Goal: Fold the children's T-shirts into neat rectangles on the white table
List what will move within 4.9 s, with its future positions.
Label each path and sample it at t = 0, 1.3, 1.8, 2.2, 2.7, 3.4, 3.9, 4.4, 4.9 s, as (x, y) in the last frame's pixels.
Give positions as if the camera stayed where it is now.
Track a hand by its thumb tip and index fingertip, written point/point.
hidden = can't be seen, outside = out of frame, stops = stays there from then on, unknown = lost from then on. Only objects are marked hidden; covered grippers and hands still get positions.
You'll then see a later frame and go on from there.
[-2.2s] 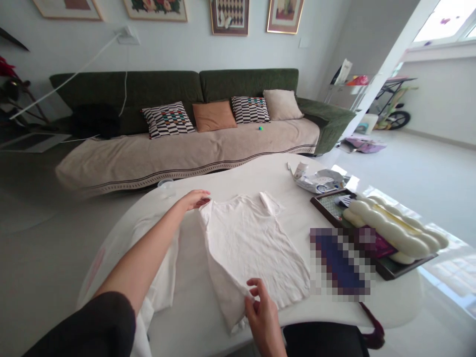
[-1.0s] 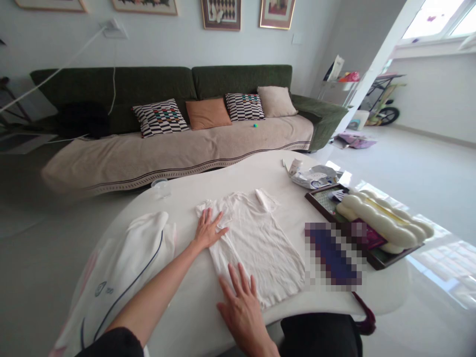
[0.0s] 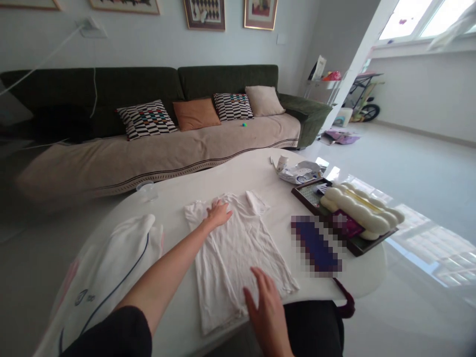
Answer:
white T-shirt with colorful print: (238, 253) (222, 260) (222, 259) (222, 261) (226, 257) (219, 258) (220, 259) (219, 260) (217, 262)
left hand: (233, 212)/(231, 206) (215, 207)/(215, 198) (210, 207)/(208, 200) (229, 198)/(228, 199) (229, 196)/(228, 197) (215, 206)/(210, 208) (220, 211)/(219, 203) (229, 228)/(223, 212) (209, 232)/(213, 231)
right hand: (248, 294)/(250, 273) (270, 309)/(248, 283) (254, 308)/(242, 289) (264, 297)/(253, 282) (258, 300)/(254, 304) (249, 283)/(241, 262) (249, 285)/(241, 263) stops

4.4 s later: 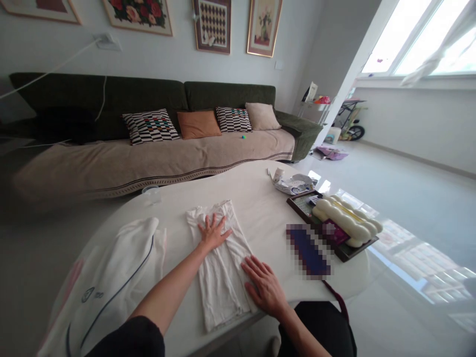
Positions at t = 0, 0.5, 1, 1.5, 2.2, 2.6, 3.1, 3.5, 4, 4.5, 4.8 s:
white T-shirt with colorful print: (222, 262) (220, 263) (220, 264) (223, 263) (220, 262) (222, 264) (210, 294) (216, 266) stops
left hand: (230, 233)/(225, 218) (212, 236)/(216, 235) (214, 240)/(215, 234) (229, 242)/(225, 227) (227, 341)/(227, 297) (203, 349)/(225, 315) outside (192, 248)/(194, 250) (182, 244)/(181, 236) (214, 258)/(212, 238) (214, 258)/(210, 238)
right hand: (249, 287)/(242, 266) (249, 288)/(241, 267) (249, 287)/(242, 267) (249, 288)/(242, 266) (246, 300)/(242, 270) (267, 322)/(244, 296) (255, 328)/(241, 330) (230, 238)/(230, 236) (230, 232)/(228, 218) (218, 251)/(216, 236) (217, 251)/(216, 236)

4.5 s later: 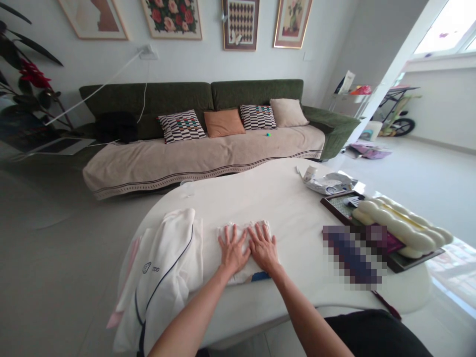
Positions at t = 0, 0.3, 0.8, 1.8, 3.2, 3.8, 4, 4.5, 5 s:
white T-shirt with colorful print: (248, 254) (250, 257) (248, 295) (257, 247) (268, 246) (268, 238) (275, 220) (290, 197) (294, 197)
left hand: (248, 250)/(246, 231) (249, 251)/(243, 232) (239, 272)/(234, 252) (240, 277)/(245, 261) (220, 279)/(223, 268) (221, 278)/(224, 268) (222, 277)/(225, 267) (220, 279)/(226, 268) (219, 280)/(227, 266)
right hand: (251, 244)/(249, 230) (251, 244)/(250, 230) (254, 274)/(252, 253) (290, 242)/(284, 235) (254, 254)/(264, 239) (248, 251)/(258, 237) (262, 236)/(268, 223) (276, 209)/(282, 200) (267, 228)/(270, 217)

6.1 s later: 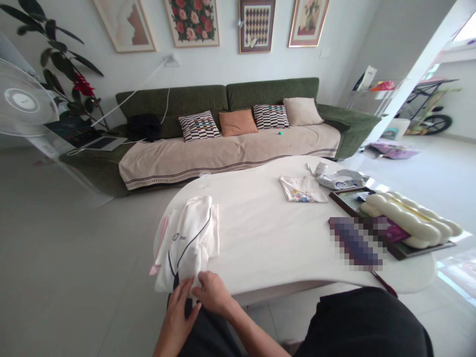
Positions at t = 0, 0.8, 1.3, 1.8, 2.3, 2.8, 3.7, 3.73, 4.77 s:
white number 7 jersey with navy trim: (188, 243) (277, 241) (273, 279) (276, 237) (264, 227) (265, 236) (270, 236) (271, 237) (274, 232)
left hand: (194, 300)/(192, 282) (232, 235)/(236, 218) (194, 259)/(196, 258) (214, 181)/(210, 179) (252, 246)/(250, 230) (240, 240)/(241, 231) (216, 208)/(215, 208) (216, 207)/(216, 208) unknown
right hand: (195, 289)/(194, 288) (367, 191)/(364, 194) unknown

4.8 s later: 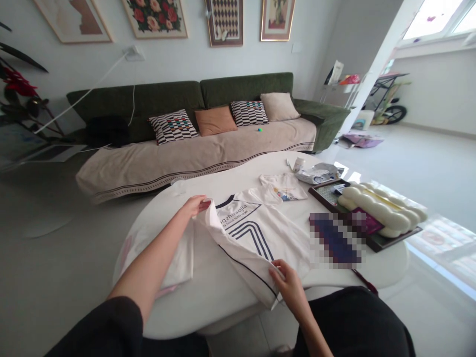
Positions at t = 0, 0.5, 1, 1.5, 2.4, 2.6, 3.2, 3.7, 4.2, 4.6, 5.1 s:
white number 7 jersey with navy trim: (254, 240) (258, 243) (259, 245) (255, 248) (254, 248) (248, 248) (248, 250) (253, 249) (253, 247) (254, 245) (250, 246)
right hand: (270, 270)/(269, 270) (278, 279)/(276, 270) (250, 298)/(249, 273) (309, 262)/(312, 256) (292, 283)/(282, 273) (289, 293)/(270, 270) (300, 292)/(282, 271) (303, 287)/(296, 273) (300, 273)/(299, 267) (297, 267)/(299, 272) (297, 270)/(299, 273)

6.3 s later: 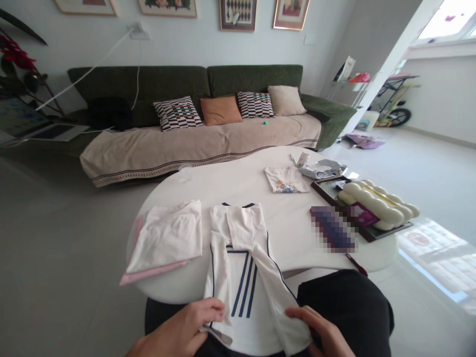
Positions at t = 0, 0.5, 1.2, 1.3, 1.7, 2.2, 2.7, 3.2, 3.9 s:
white number 7 jersey with navy trim: (245, 270) (241, 235) (239, 231) (240, 231) (241, 230) (239, 232) (239, 229) (239, 233) (254, 239)
left hand: (197, 337)/(230, 322) (221, 214)/(220, 217) (214, 211)/(215, 213) (214, 212)/(214, 212) (244, 226)/(246, 215) (248, 226)/(246, 212) (243, 223)/(247, 213) (220, 215)/(217, 210) (233, 251)/(237, 246)
right hand: (309, 349)/(287, 315) (258, 211)/(258, 215) (257, 211)/(259, 209) (259, 209)/(262, 209) (268, 233)/(270, 231) (264, 239)/(264, 237) (252, 219)/(261, 208) (254, 209)/(255, 209) (289, 262)/(284, 254)

